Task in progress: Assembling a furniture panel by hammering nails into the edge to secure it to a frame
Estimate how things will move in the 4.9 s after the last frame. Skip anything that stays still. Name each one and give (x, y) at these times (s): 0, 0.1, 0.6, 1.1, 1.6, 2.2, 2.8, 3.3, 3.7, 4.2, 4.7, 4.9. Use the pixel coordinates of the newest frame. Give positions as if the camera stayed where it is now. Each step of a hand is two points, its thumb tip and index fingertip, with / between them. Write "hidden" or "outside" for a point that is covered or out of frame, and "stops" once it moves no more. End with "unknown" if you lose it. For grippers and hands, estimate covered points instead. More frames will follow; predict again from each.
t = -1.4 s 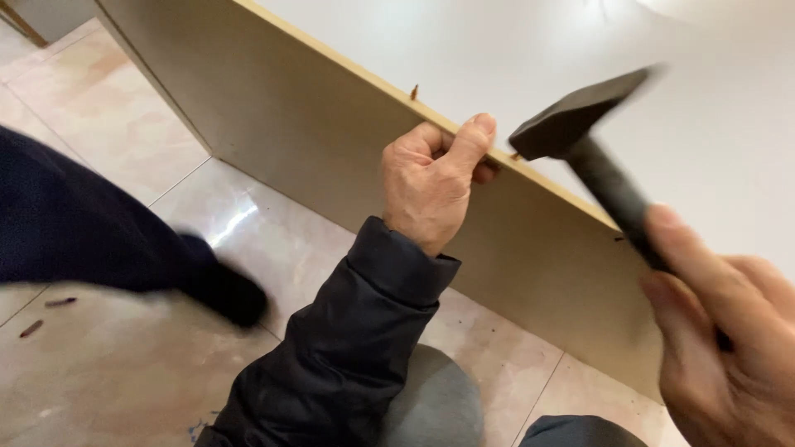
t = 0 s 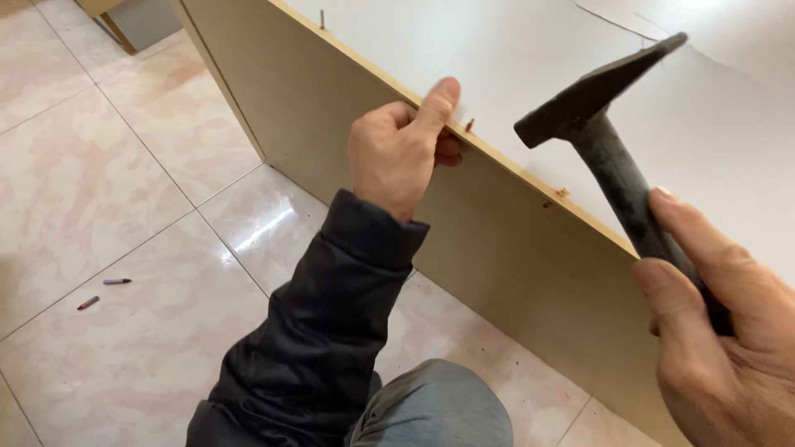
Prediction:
dark metal hammer: (609, 155) (581, 145) (552, 126) (576, 120) (602, 113) (535, 131) (524, 136) (518, 115) (429, 39) outside outside outside
left hand: (450, 85)/(421, 152) (455, 89)/(433, 135) (446, 91)/(434, 133) (442, 91)/(433, 137) (441, 91)/(423, 140) (434, 83)/(423, 131) (434, 85)/(427, 130) (428, 78)/(428, 123) outside/(273, 26) outside/(279, 17) outside/(273, 10) outside/(273, 11)
right hand: (651, 265)/(656, 198) (631, 250)/(632, 185) (609, 230)/(615, 161) unknown

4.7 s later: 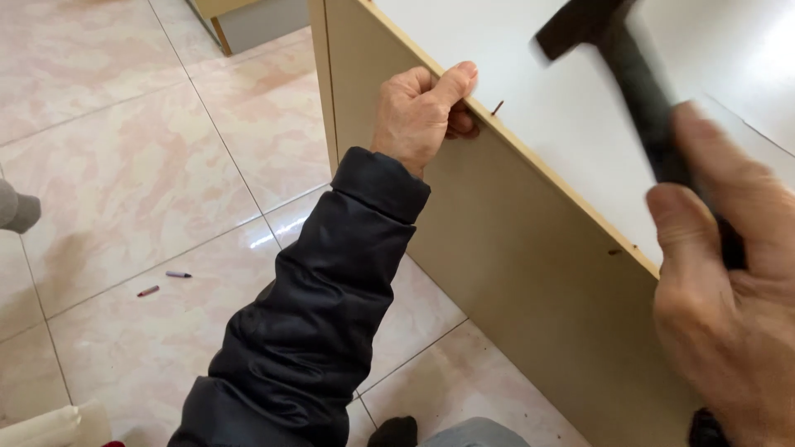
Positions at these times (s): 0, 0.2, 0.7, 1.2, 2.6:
dark metal hammer: (636, 84) (582, 106) (557, 125) (573, 96) (582, 102)
left hand: (472, 66)/(457, 97) (470, 66)/(457, 98) (466, 66)/(450, 100) (472, 60)/(455, 99) outside/(373, 5)
right hand: (649, 194)/(652, 121) (629, 200)/(634, 130) (605, 213)/(605, 145) (621, 177)/(620, 110) (625, 125)/(606, 105)

